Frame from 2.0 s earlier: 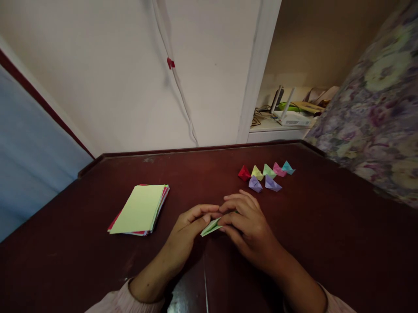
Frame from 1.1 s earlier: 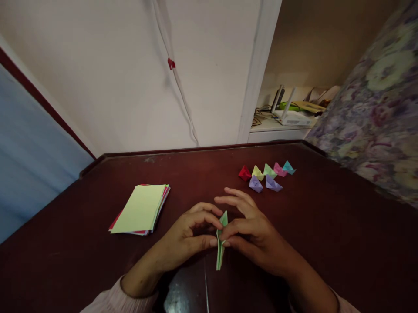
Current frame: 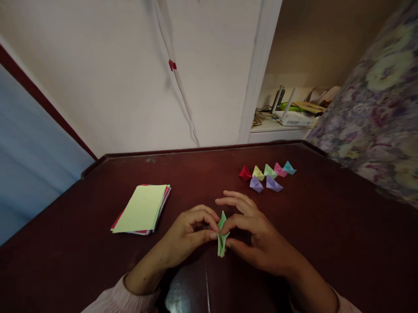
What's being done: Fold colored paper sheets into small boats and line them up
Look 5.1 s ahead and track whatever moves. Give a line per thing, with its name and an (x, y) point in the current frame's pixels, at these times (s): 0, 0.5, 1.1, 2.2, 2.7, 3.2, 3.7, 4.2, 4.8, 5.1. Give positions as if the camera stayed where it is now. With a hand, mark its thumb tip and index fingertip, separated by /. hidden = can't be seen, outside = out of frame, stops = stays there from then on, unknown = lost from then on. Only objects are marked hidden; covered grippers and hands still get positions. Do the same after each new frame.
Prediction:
light green origami paper: (222, 235) (221, 224) (222, 225) (221, 217) (224, 226) (227, 222) (223, 226) (219, 217) stops
left hand: (221, 235)/(220, 237) (214, 224)/(211, 228) (214, 221)/(211, 224) (221, 224)/(218, 210) (226, 227)/(218, 236) (232, 235)/(223, 242) (220, 221)/(217, 212) (215, 215)/(214, 207) (217, 218)/(213, 216) (214, 220)/(213, 218)
right hand: (227, 241)/(222, 240) (223, 239)/(226, 236) (222, 244)/(219, 243) (228, 216)/(229, 200) (227, 214)/(226, 217) (229, 208)/(231, 216) (225, 215)/(224, 214) (225, 216)/(224, 214) (226, 218)/(223, 217) (230, 218)/(223, 222)

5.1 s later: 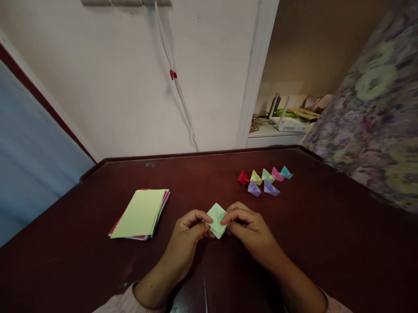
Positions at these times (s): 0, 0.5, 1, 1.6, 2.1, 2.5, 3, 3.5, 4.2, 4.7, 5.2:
light green origami paper: (217, 221) (215, 218) (217, 220) (218, 279) outside outside outside outside (196, 282) (195, 292) (202, 292)
left hand: (212, 224)/(212, 222) (213, 222)/(205, 217) (213, 220)/(207, 209) (214, 279)/(215, 283) outside outside outside outside (191, 285)/(193, 268) (196, 280)/(193, 286) (201, 282)/(202, 282)
right hand: (228, 222)/(221, 227) (229, 225)/(226, 223) (220, 220)/(222, 228) (219, 281)/(227, 300) outside outside outside (223, 305)/(213, 275) (199, 283)/(202, 281) (202, 303)/(198, 280) (215, 272)/(206, 269)

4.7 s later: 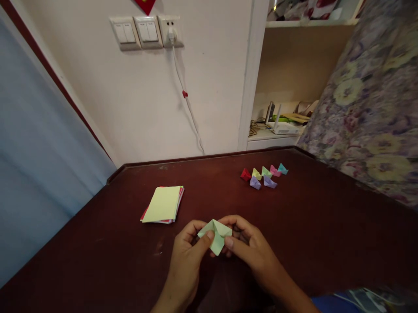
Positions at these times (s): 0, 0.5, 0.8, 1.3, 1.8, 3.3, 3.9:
light green origami paper: (216, 236) (220, 236) (222, 236) (226, 239) (227, 244) stops
left hand: (216, 230)/(214, 235) (219, 231)/(220, 232) (222, 231)/(222, 234) (224, 235)/(224, 235) (226, 237)/(226, 237) (229, 239)/(225, 243) (222, 239)/(223, 237)
right hand: (221, 237)/(217, 230) (228, 222)/(222, 225) (232, 228)/(225, 227) (232, 232)/(230, 232) (231, 238)/(229, 241) stops

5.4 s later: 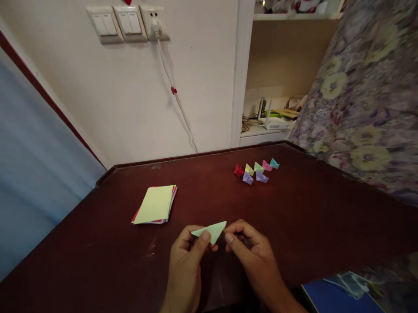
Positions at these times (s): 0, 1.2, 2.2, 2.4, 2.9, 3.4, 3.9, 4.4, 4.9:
light green origami paper: (212, 231) (212, 235) (219, 239) (220, 240) (221, 243) (220, 237) (221, 238) (226, 246) (213, 237)
left hand: (209, 231)/(210, 237) (210, 238)/(211, 240) (216, 240)/(216, 246) (217, 240)/(215, 247) (215, 237)/(215, 239) (226, 243)/(223, 240) (224, 243)/(224, 248) (229, 248)/(224, 253) (214, 238)/(214, 248)
right hand: (226, 233)/(226, 241) (223, 234)/(225, 238) (228, 232)/(235, 236) (229, 232)/(238, 232) (223, 235)/(223, 243) (225, 232)/(225, 240) (223, 236)/(225, 251) (222, 233)/(224, 247) (217, 239)/(219, 246)

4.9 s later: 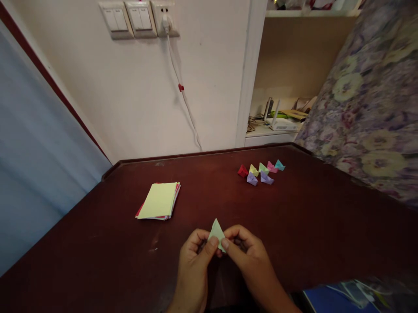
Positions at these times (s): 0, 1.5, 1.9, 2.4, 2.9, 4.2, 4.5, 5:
light green origami paper: (217, 236) (222, 237) (220, 237) (219, 242) (221, 244) (219, 254) (222, 249) (224, 249)
left hand: (218, 236)/(217, 246) (220, 237)/(220, 234) (219, 235)/(221, 228) (216, 234)/(218, 241) (215, 235)/(219, 240) (216, 238)/(221, 234) (213, 238)/(224, 237) (222, 240)/(226, 252)
right hand: (221, 238)/(222, 245) (225, 234)/(222, 235) (225, 232)/(219, 238) (221, 238)/(218, 238) (222, 241)/(218, 238) (234, 261)/(215, 256) (228, 252)/(224, 256) (225, 250)/(226, 235)

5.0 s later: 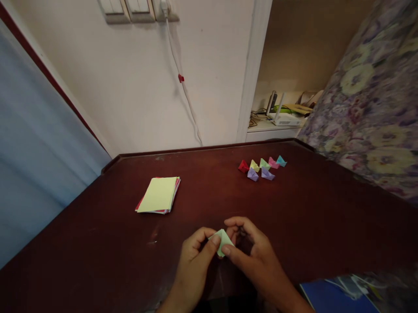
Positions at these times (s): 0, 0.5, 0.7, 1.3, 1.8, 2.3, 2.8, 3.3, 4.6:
light green origami paper: (223, 243) (225, 241) (226, 243) (217, 233) (222, 243) (221, 243) (220, 231) (218, 231) (224, 244)
left hand: (221, 235)/(224, 247) (230, 246)/(227, 260) (227, 244)/(224, 265) (216, 235)/(216, 240) (221, 240)/(223, 249) (216, 235)/(216, 243) (204, 229)/(206, 229) (205, 232)/(207, 231) (204, 244)/(206, 244)
right hand: (224, 244)/(224, 229) (229, 229)/(232, 244) (230, 229)/(227, 238) (225, 234)/(224, 242) (225, 239)/(219, 247) (225, 233)/(222, 239) (234, 228)/(233, 230) (236, 247)/(222, 240) (228, 248)/(230, 248)

